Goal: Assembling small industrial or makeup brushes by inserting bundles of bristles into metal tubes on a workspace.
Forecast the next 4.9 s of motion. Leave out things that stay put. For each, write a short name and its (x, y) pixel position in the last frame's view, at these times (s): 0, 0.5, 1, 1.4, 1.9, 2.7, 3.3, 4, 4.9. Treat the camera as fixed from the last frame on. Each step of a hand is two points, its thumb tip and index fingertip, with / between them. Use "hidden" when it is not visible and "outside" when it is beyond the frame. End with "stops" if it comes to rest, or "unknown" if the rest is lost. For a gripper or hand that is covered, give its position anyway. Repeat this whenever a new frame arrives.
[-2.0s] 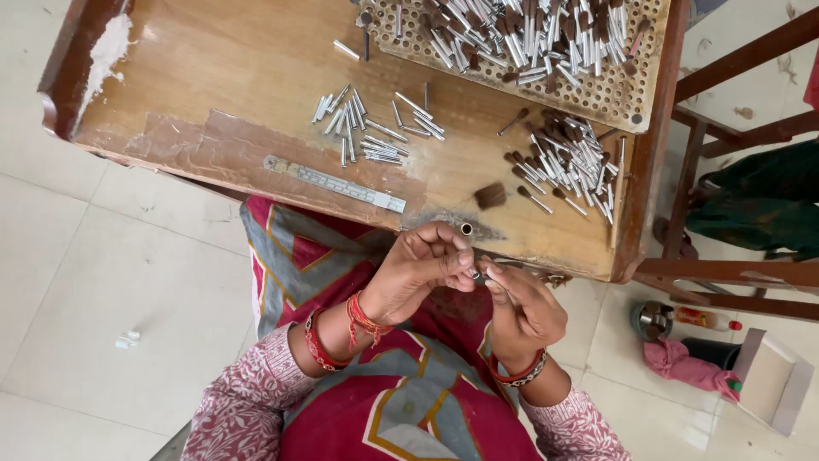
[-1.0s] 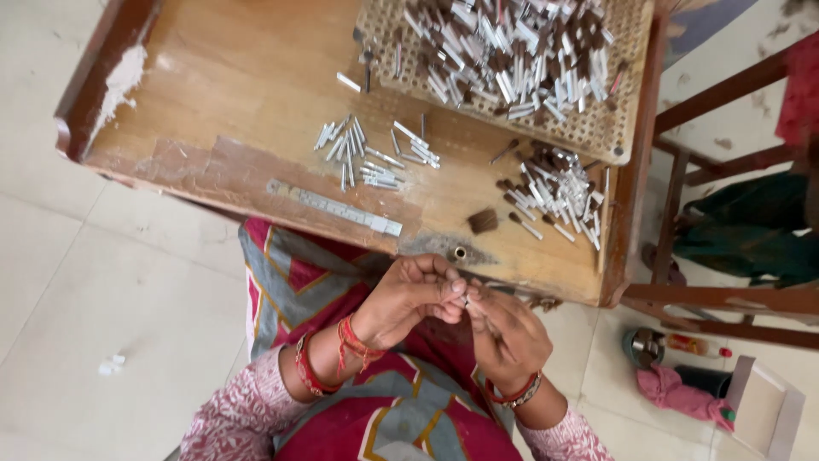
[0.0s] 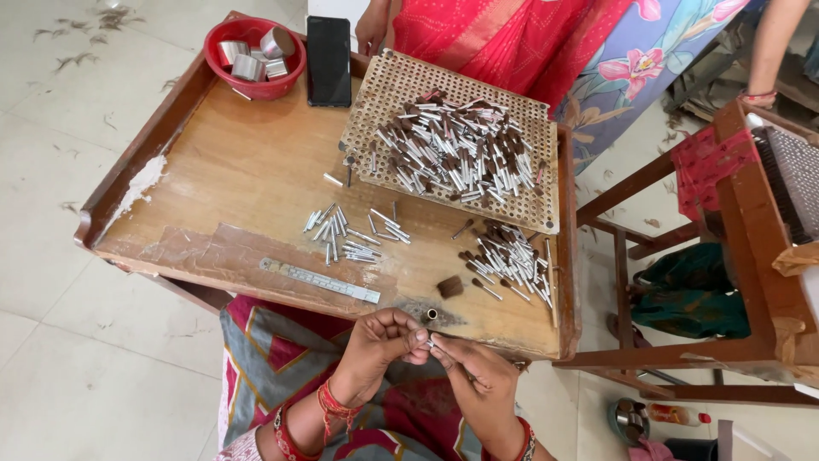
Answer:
silver tube with brown bristles: (430, 343) (437, 348) (440, 346) (440, 345) (444, 346) (437, 344) (424, 322) (419, 317) (412, 320)
thin wooden stick: (552, 282) (552, 282) (552, 282) (552, 282) (552, 282) (552, 282) (556, 280) (563, 291) (504, 367)
left hand: (419, 334)/(420, 331) (423, 338)/(423, 332) (425, 338)/(426, 334) (427, 340)/(428, 334) (428, 340)/(429, 337) (418, 342)/(419, 337) (420, 326)/(424, 320) (413, 317)/(416, 315) (412, 327)/(411, 314)
right hand: (440, 352)/(440, 334) (447, 357)/(444, 335) (438, 359)/(451, 313) (447, 355)/(448, 333) (448, 357)/(450, 333) (440, 356)/(447, 325) (549, 309)/(567, 294) (551, 341)/(585, 321) (491, 377)/(493, 362)

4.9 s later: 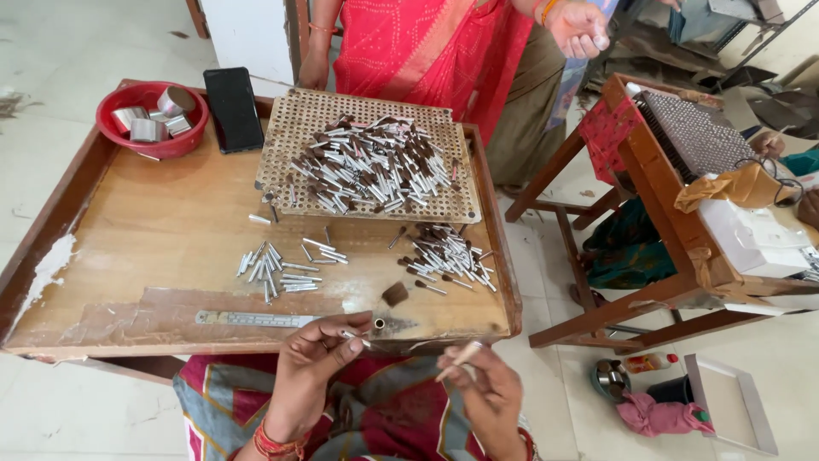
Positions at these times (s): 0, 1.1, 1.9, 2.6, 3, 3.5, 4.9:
silver tube with brown bristles: (357, 339) (335, 330) (368, 337) (373, 338) (379, 331) (398, 335) (418, 341)
thin wooden stick: (458, 361) (420, 349) (405, 355) (396, 355) (488, 282) (499, 300) (499, 300)
left hand: (358, 346)/(355, 334) (329, 333)/(329, 326) (357, 335)/(358, 328) (371, 346)/(368, 339) (374, 343)/(372, 330) (397, 352)/(390, 342) (350, 384)/(355, 359)
right hand: (445, 373)/(445, 359) (434, 356)/(419, 337) (410, 365)/(405, 345) (403, 368)/(395, 347) (496, 299)/(490, 263) (403, 342)/(403, 329) (420, 355)/(420, 350)

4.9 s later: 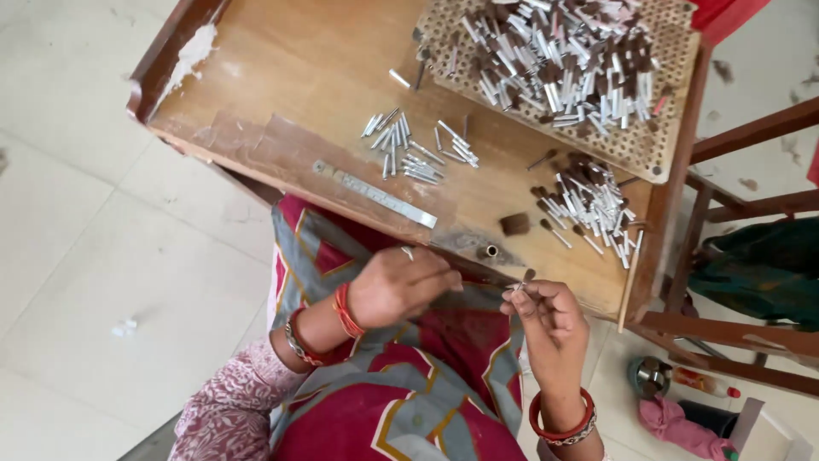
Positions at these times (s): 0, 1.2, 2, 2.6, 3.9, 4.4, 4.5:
silver tube with brown bristles: (521, 282) (450, 261) hidden hidden hidden hidden hidden
steel ruler: (375, 193) (392, 210) (378, 191) (375, 203) stops
small brass cup mould: (491, 251) (491, 251) (491, 251) (569, 275) (578, 266) stops
thick brown bristle bundle: (514, 224) (514, 224) (514, 224) (514, 231) (521, 252) (510, 261) (511, 264)
left hand: (440, 294)/(456, 275) (414, 268)/(427, 237) (449, 233)/(456, 207) (518, 235)/(522, 220) (497, 246)/(504, 196) (508, 254)/(514, 246) (510, 257)/(514, 249)
right hand: (518, 296)/(518, 291) (460, 279)/(459, 263) (539, 243)/(556, 220) (563, 278)/(571, 261) (574, 311)/(568, 236) (543, 300)/(520, 274) (543, 291)/(517, 273)

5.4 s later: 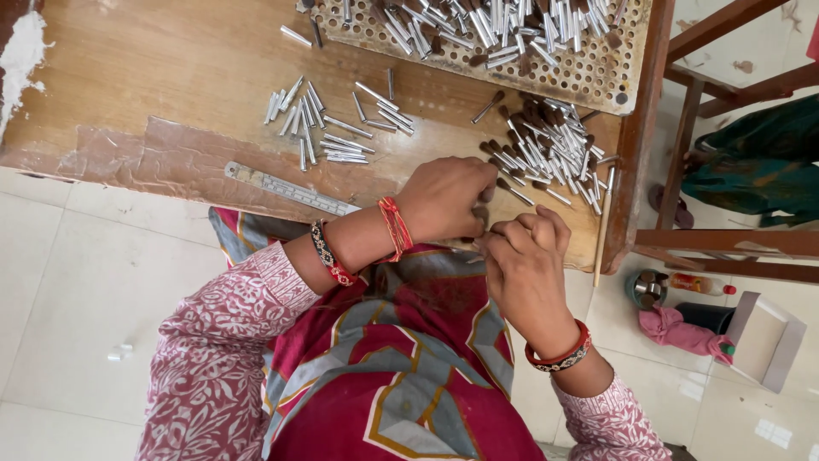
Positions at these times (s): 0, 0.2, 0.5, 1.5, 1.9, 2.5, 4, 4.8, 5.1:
small brass cup mould: (544, 216) (544, 216) (544, 216) (544, 216) (544, 216) (544, 216) (473, 255) (467, 258) (475, 243)
thick brown bristle bundle: (480, 215) (480, 204) (469, 197) (480, 195) stops
small tuft of brown bristles: hidden (469, 238) (470, 237) (468, 270) (478, 268) (551, 268) (464, 256) (485, 257) (491, 245)
left hand: (477, 227)/(478, 198) (473, 204)/(482, 185) (470, 203)/(477, 181) (457, 272)/(460, 265) (476, 269)/(473, 273) (503, 260)/(502, 262) (455, 264)/(462, 245) (460, 271)/(461, 235) (442, 259)/(444, 215)
right hand: (489, 253)/(482, 243) (486, 251)/(481, 241) (483, 249)/(477, 235) (480, 289)/(482, 277) (483, 288)/(492, 263) (547, 274)/(555, 268) (483, 264)/(487, 247) (478, 276)/(502, 235) (476, 250)/(485, 231)

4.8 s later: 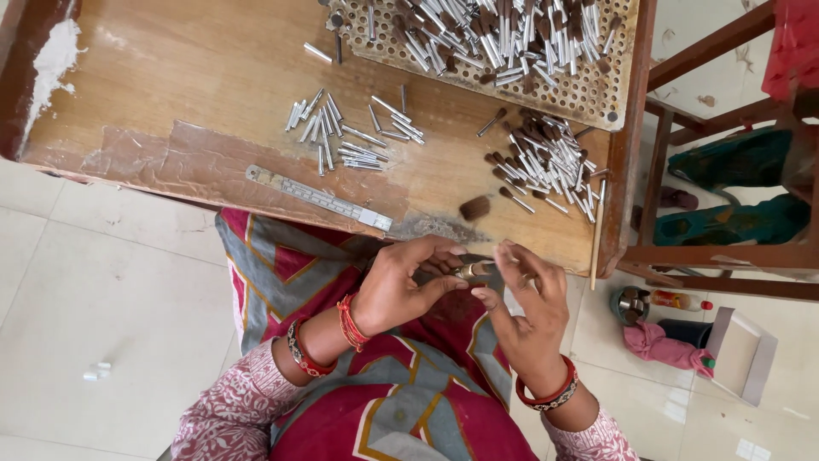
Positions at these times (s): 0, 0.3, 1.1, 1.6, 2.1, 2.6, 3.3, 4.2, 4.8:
small brass cup mould: (466, 270) (473, 256) (462, 241) (450, 238) (446, 242) (448, 241) (449, 244) (452, 238) (449, 235)
small tuft of brown bristles: (482, 269) (489, 259) (463, 240) (451, 237) (447, 241) (450, 239) (450, 242) (454, 235) (450, 235)
left hand: (459, 283)/(460, 248) (442, 270)/(445, 229) (424, 250)/(416, 232) (435, 258)/(427, 236) (445, 266)/(435, 240) (445, 257)/(431, 235) (448, 257)/(436, 234) (448, 248)/(441, 233) (441, 250)/(436, 231)
right hand: (476, 287)/(499, 248) (474, 263)/(483, 244) (458, 250)/(465, 232) (450, 249)/(449, 231) (452, 257)/(449, 234) (453, 255)/(453, 232) (454, 256)/(453, 233) (458, 251)/(458, 232) (451, 246)/(452, 227)

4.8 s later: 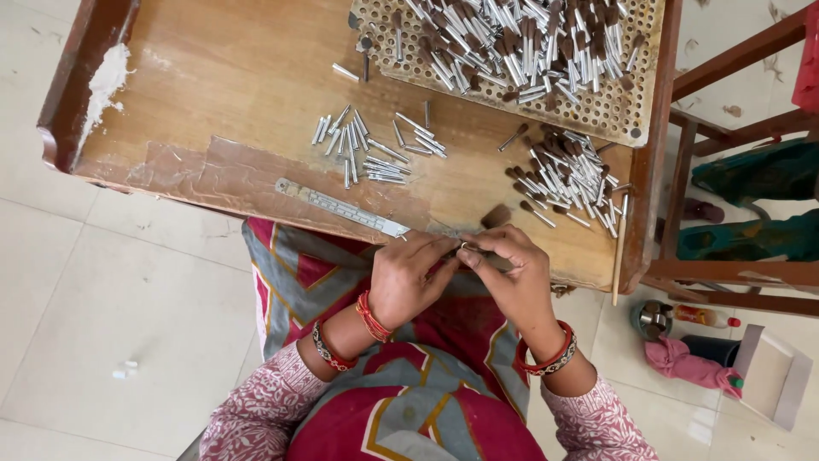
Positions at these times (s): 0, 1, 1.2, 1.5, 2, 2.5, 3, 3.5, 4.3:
small tuft of brown bristles: (465, 246) (468, 272) (467, 276) (465, 268) (460, 283) (473, 281) (481, 281) (491, 278) (485, 275)
left hand: (455, 260)/(451, 242) (457, 275)/(469, 282) (459, 281)/(466, 285) (444, 271)/(449, 271) (451, 285)/(458, 286) (443, 255)/(443, 256) (406, 162)/(416, 146) (491, 328)/(494, 317) (453, 266)/(457, 256)
right hand: (465, 257)/(466, 238) (483, 278)/(481, 270) (481, 281)/(478, 272) (498, 280)/(493, 269) (463, 297)/(465, 271) (480, 288)/(478, 275) (495, 291)/(492, 278) (507, 276)/(508, 265) (497, 277)/(498, 267)

